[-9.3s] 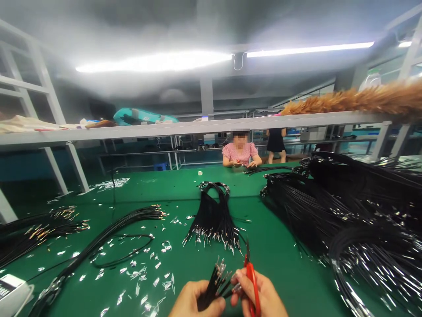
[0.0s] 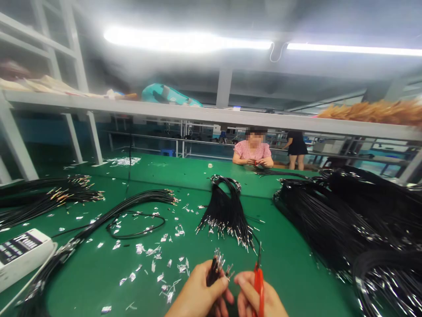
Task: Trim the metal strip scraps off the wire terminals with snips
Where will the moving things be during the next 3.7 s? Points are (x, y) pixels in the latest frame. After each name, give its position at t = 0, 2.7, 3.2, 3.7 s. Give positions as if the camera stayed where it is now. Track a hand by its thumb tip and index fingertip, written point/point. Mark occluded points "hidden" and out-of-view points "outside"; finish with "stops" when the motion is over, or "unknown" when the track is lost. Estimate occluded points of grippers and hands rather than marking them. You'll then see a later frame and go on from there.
red-handled snips: (259, 278) hidden hidden (266, 285)
left hand: (231, 277)/(228, 279) (227, 270)/(226, 273) (228, 268)/(227, 277) (233, 281)/(228, 295)

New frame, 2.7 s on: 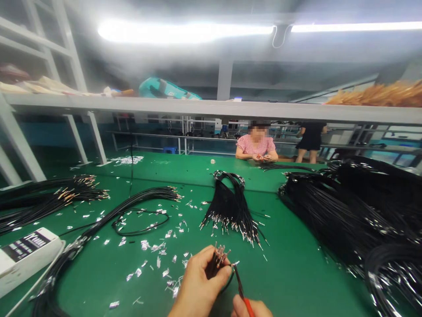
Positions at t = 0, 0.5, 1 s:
bundle of black wires with metal terminals: (216, 263) (218, 264) (223, 274)
left hand: (231, 267)/(231, 269) (232, 265)/(231, 273) (238, 278)/(233, 292)

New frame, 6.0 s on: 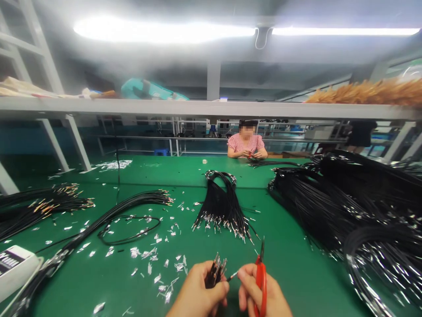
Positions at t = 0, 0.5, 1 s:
left hand: (230, 283)/(226, 283) (227, 273)/(229, 293) (232, 279)/(228, 283)
right hand: (238, 266)/(237, 279) (233, 272)/(234, 288) (238, 272)/(240, 284)

